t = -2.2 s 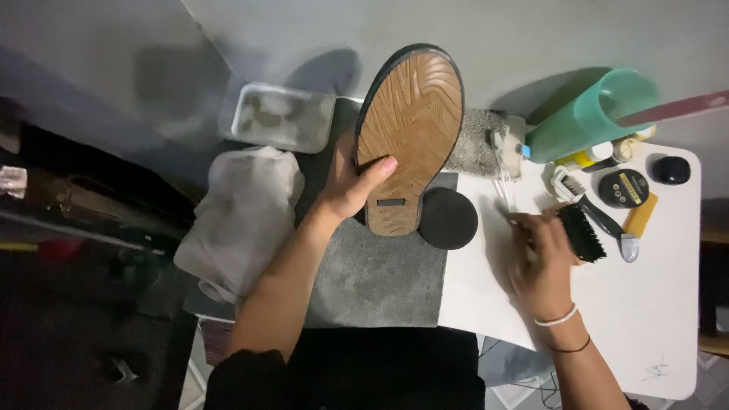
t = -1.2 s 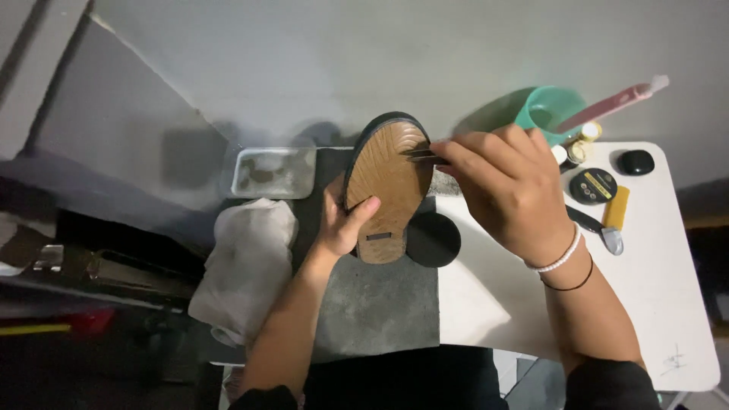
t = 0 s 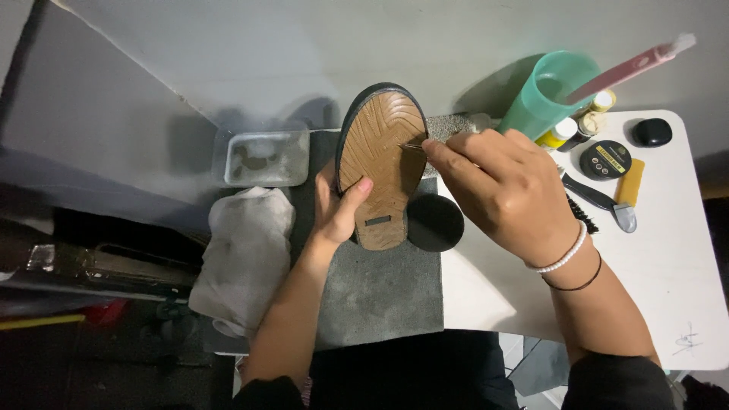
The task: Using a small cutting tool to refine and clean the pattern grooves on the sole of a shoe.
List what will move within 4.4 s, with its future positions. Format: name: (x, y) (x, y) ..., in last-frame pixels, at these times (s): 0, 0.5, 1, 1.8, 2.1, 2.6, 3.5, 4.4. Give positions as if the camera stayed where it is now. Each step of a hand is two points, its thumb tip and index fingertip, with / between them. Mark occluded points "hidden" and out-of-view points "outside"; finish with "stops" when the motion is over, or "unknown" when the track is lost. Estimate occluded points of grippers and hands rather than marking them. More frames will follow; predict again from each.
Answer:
small thread snips with black handle: (418, 146) (423, 154) (444, 165) (433, 145) (435, 145) (458, 139) (447, 143) (422, 143)
left hand: (368, 180)/(374, 155) (363, 178)/(369, 156) (363, 177)/(370, 169) (368, 185)/(373, 177) (366, 182)/(375, 164) (358, 181)/(368, 161) (370, 182)/(377, 168) (376, 190)/(380, 164)
right hand: (443, 157)/(430, 147) (446, 160)/(433, 154) (472, 164)/(458, 170) (453, 149)/(445, 141) (455, 152)/(447, 142) (475, 146)/(476, 135) (473, 147)/(462, 139) (441, 156)/(437, 139)

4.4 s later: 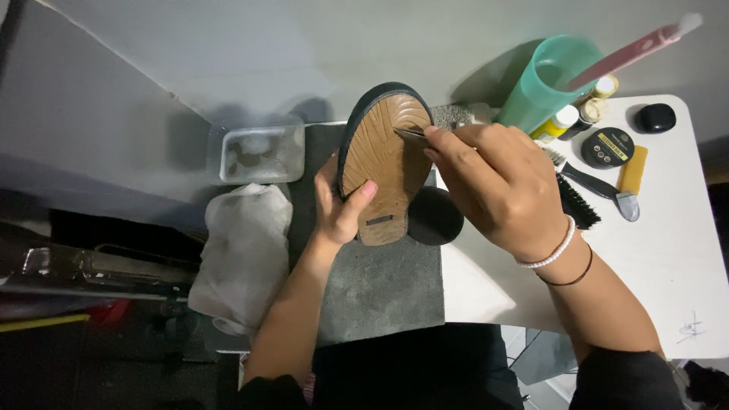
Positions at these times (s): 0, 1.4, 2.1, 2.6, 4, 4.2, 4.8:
small thread snips with black handle: (418, 136) (423, 127) (446, 121) (438, 131) (434, 135) (439, 134) (427, 149)
left hand: (372, 185)/(376, 158) (375, 184)/(377, 153) (372, 186)/(371, 159) (373, 185)/(375, 159) (381, 193)/(381, 167) (389, 194)/(384, 168) (389, 187)/(382, 161)
right hand: (438, 149)/(433, 132) (444, 139)/(441, 127) (459, 133)/(461, 112) (456, 138)/(455, 125) (454, 147)/(455, 131) (456, 147)/(457, 131) (449, 163)/(443, 145)

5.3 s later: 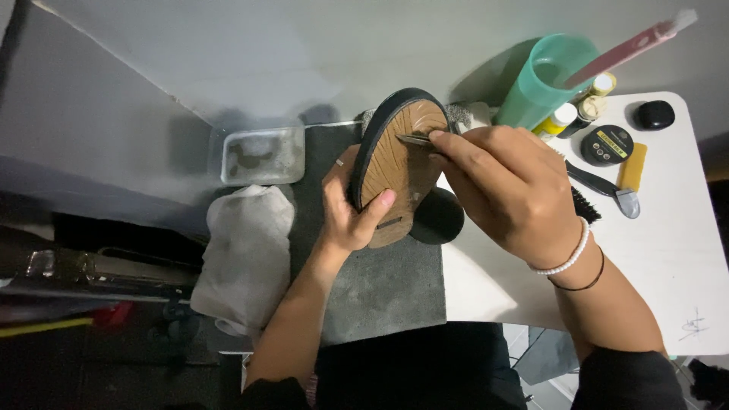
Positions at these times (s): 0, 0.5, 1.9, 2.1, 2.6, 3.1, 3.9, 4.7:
small thread snips with black handle: (423, 140) (424, 143) (425, 159) (424, 157) (433, 139) (450, 120) (474, 109) (472, 122)
left hand: (391, 191)/(382, 156) (388, 190)/(381, 167) (388, 203)/(389, 166) (389, 202)/(388, 170) (389, 193)/(384, 162) (389, 193)/(382, 165) (389, 195)/(382, 167) (398, 192)/(376, 120)
right hand: (444, 154)/(439, 137) (442, 156)/(443, 137) (442, 169)/(437, 148) (440, 169)/(438, 145) (448, 149)/(450, 132) (457, 130)/(466, 109) (465, 118)/(471, 89) (465, 132)/(468, 105)

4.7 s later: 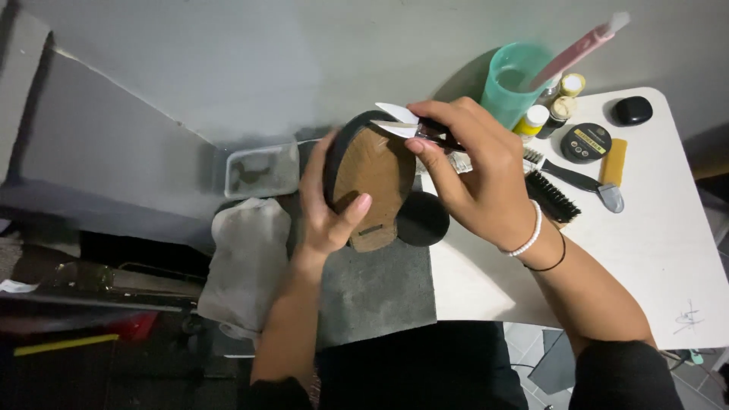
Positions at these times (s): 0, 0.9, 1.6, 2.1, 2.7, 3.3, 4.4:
black shoe with tan grooved sole: (371, 177) (353, 184) (353, 185) (354, 180) (351, 180) (354, 178) (352, 171)
small thread snips with black handle: (418, 128) (401, 146) (399, 151) (395, 152) (383, 158) (374, 161) (372, 163)
left hand: (366, 193)/(346, 131) (342, 168)/(351, 121) (335, 173)/(348, 125) (354, 196)/(355, 109) (357, 184)/(353, 117) (362, 178)/(352, 114) (358, 172)/(338, 108)
right hand: (413, 136)/(414, 113) (396, 157)/(400, 128) (397, 163)/(403, 136) (396, 161)/(399, 134) (383, 170)/(388, 143) (384, 173)/(385, 152) (378, 174)/(377, 155)

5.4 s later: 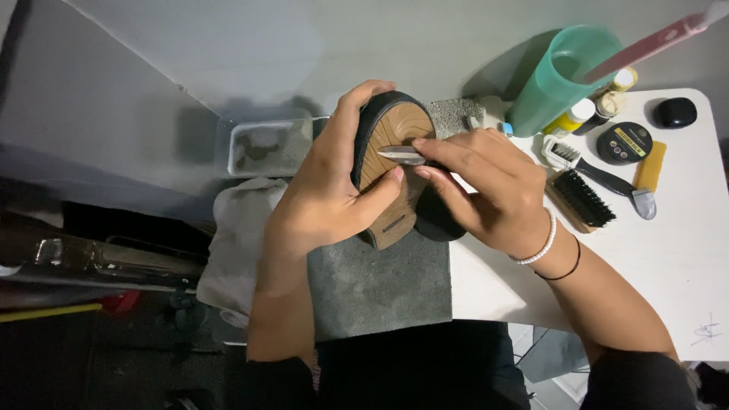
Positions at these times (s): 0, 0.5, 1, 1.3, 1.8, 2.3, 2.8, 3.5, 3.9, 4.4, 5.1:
small thread snips with black handle: (413, 156) (415, 155) (408, 156) (408, 154) (416, 149) (428, 144) (423, 147) (416, 143) (420, 143) (419, 147) (415, 146)
right hand: (422, 169)/(420, 148) (423, 167)/(422, 146) (433, 173)/(426, 150) (433, 171)/(425, 148) (429, 162)/(431, 143) (436, 155)/(438, 135) (427, 158)/(428, 138) (430, 157)/(432, 140) (428, 155)/(432, 135) (424, 158)/(431, 138) (425, 159)/(430, 142)

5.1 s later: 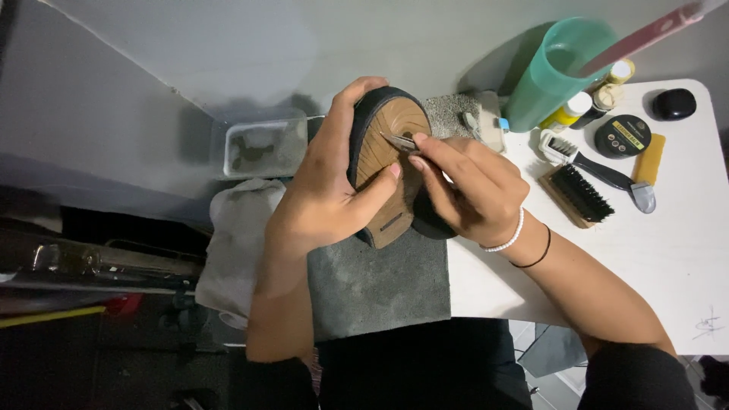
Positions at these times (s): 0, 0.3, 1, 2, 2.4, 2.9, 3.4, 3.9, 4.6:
right hand: (419, 157)/(422, 140) (418, 158)/(424, 137) (416, 160)/(420, 140) (420, 162)/(423, 141) (418, 161)/(421, 141) (419, 160)/(423, 141) (436, 155)/(424, 143) (422, 155)/(425, 136) (424, 157)/(427, 138)

